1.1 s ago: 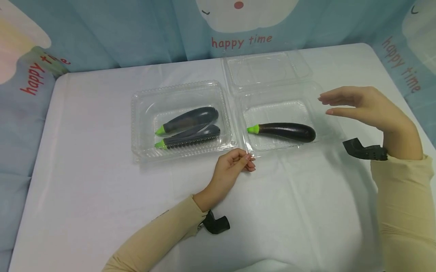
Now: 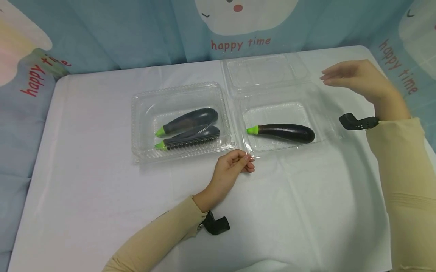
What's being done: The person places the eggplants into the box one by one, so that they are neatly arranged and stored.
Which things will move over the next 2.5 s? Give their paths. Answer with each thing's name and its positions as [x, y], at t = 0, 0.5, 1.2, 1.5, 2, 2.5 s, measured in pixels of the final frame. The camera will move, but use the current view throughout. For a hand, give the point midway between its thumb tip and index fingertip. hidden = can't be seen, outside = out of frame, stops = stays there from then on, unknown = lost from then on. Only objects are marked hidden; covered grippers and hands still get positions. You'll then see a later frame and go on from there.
right hand: [322, 76] [317, 74] [308, 69] [306, 68] [302, 69] [302, 70]

